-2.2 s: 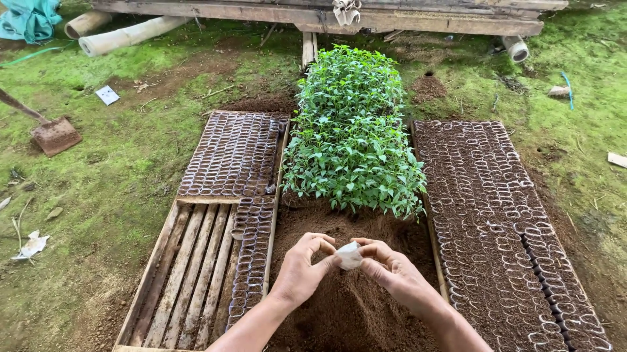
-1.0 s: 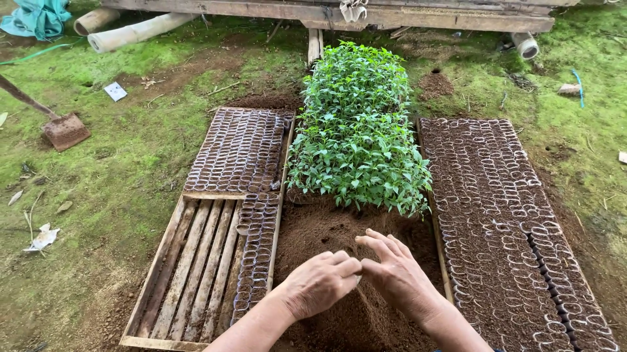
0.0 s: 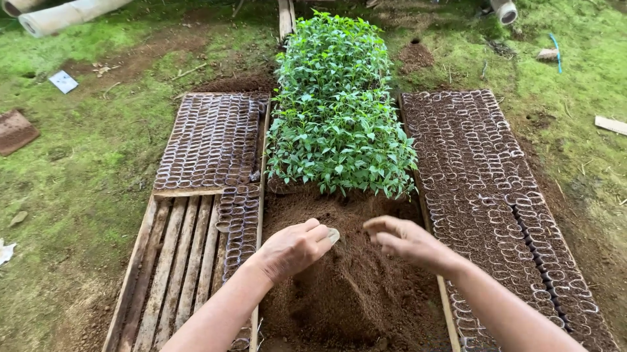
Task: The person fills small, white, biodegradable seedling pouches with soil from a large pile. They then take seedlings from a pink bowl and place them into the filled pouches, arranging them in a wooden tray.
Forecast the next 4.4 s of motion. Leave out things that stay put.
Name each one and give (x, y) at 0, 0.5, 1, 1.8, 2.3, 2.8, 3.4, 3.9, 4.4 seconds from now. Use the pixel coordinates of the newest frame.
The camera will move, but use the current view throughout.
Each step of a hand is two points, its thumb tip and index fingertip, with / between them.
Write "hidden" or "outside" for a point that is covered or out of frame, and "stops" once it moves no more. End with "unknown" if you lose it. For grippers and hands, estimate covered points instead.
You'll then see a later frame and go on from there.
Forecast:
small white seedling pouch: (332, 237) (324, 244) (333, 247) (334, 246) (335, 246) (333, 249) stops
left hand: (316, 236)/(335, 235) (315, 248)/(327, 242) (321, 249)/(335, 247) (333, 248)/(337, 232) (327, 248)/(333, 250) (324, 250)/(333, 252) (319, 254)/(331, 242) (321, 250)/(327, 255) (323, 254)/(327, 257)
right hand: (377, 238)/(363, 228) (369, 298)/(366, 323) (364, 241)/(353, 250) (320, 239)/(320, 222) (396, 259)/(393, 271) (369, 236)/(358, 242) (316, 230)/(315, 229) (373, 238)/(371, 245) (367, 223)/(353, 229)

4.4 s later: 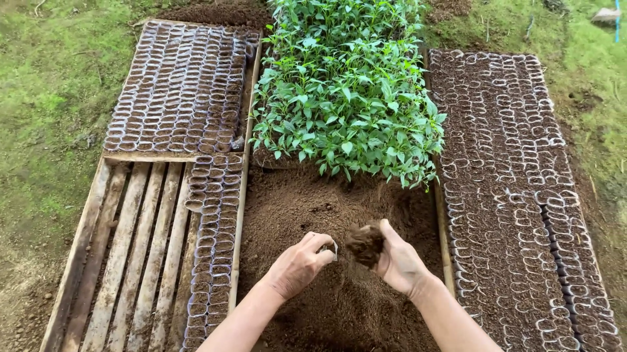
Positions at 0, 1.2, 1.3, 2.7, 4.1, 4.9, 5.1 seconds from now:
small white seedling pouch: (331, 250) (336, 255) (334, 250) (334, 270) (315, 256) stops
left hand: (322, 253)/(327, 257) (332, 260)/(331, 251) (329, 257)/(328, 248) (344, 289)/(348, 267) (324, 265)/(328, 244) stops
right hand: (383, 222)/(362, 226) (347, 257)/(347, 255) (346, 254)/(348, 250) (349, 280)/(340, 270) (398, 257)/(399, 256) (386, 246)/(386, 249) (389, 234)/(386, 242)

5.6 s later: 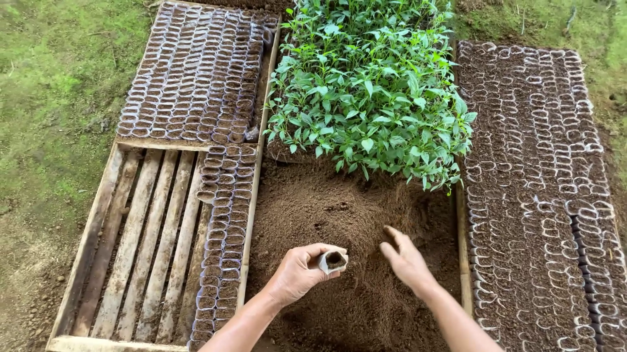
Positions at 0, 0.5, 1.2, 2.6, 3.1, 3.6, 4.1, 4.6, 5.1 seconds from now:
small white seedling pouch: (332, 261) (342, 271) (350, 281) (350, 283) (353, 279) (351, 277) (347, 283) (343, 263) (343, 264)
left hand: (341, 273)/(345, 255) (349, 284)/(355, 262) (359, 297)/(364, 279) (348, 273)/(368, 280) (349, 285)/(360, 263) (349, 292)/(356, 266) (358, 304)/(374, 275) (351, 287)/(360, 254) (353, 282)/(360, 260)
right hand: (380, 245)/(388, 226) (401, 239)/(394, 243) (389, 234)/(379, 248) (365, 293)/(353, 286) (367, 304)/(361, 296) (394, 293)/(362, 275) (386, 305)/(355, 282) (384, 246)/(367, 230) (367, 269)/(358, 264)

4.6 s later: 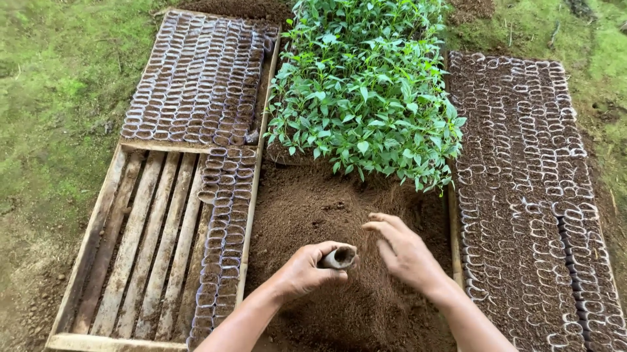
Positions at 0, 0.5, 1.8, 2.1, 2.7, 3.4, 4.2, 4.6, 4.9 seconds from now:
small white seedling pouch: (339, 258) (339, 259) (352, 263) (362, 286) (359, 312) (363, 288) (380, 306) stops
left hand: (347, 281)/(356, 250) (349, 276)/(356, 255) (368, 295)/(377, 254) (387, 317)/(396, 290) (382, 348)/(386, 309) (384, 317)/(387, 278) (367, 321)/(376, 273) (373, 318)/(380, 271) (384, 338)/(395, 279)
right hand: (378, 243)/(362, 227) (362, 267)/(354, 261) (405, 281)/(360, 266) (407, 308)/(366, 287) (391, 327)/(373, 312) (387, 299)/(376, 269) (430, 316)/(400, 305) (411, 330)/(389, 302) (406, 334)/(383, 280)

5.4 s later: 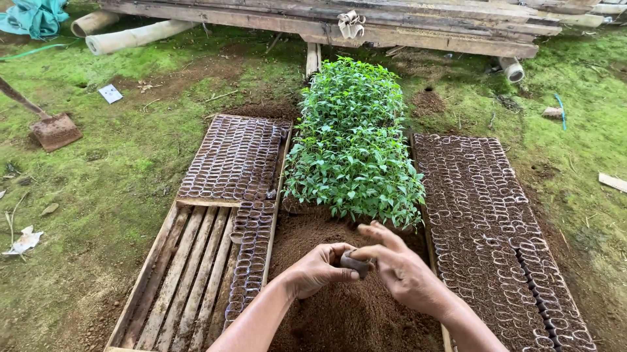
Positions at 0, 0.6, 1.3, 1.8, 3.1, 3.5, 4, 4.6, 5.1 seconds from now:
small white seedling pouch: (355, 262) (353, 267) (340, 266) (352, 261) (356, 278) (355, 278) (355, 281) (347, 276) (330, 265)
left hand: (357, 278)/(364, 260) (357, 280)/(367, 265) (356, 281)/(364, 269) (344, 255)/(358, 250) (353, 293)/(366, 273) (355, 292)/(365, 274) (359, 290)/(368, 281) (353, 291)/(363, 273) (337, 278)/(340, 259)
right hand: (385, 266)/(352, 255) (384, 276)/(343, 251) (382, 274)/(343, 260) (370, 266)/(365, 264) (380, 270)/(368, 265) (392, 273)/(363, 271) (391, 292)/(347, 268) (372, 284)/(361, 278) (366, 292)/(367, 285)

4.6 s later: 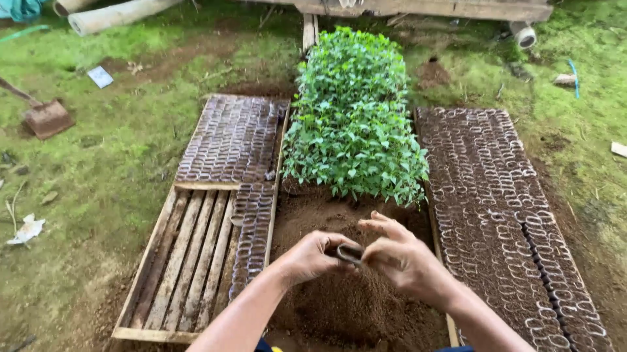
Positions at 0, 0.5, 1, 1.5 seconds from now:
small white seedling pouch: (348, 255) (332, 245) (329, 240) (339, 240)
left hand: (354, 270)/(364, 252) (339, 257)/(341, 239) (338, 252)/(342, 237) (346, 256)/(351, 236)
right hand: (373, 263)/(362, 257) (369, 269)/(370, 263) (352, 230)/(349, 225) (367, 242)/(337, 231)

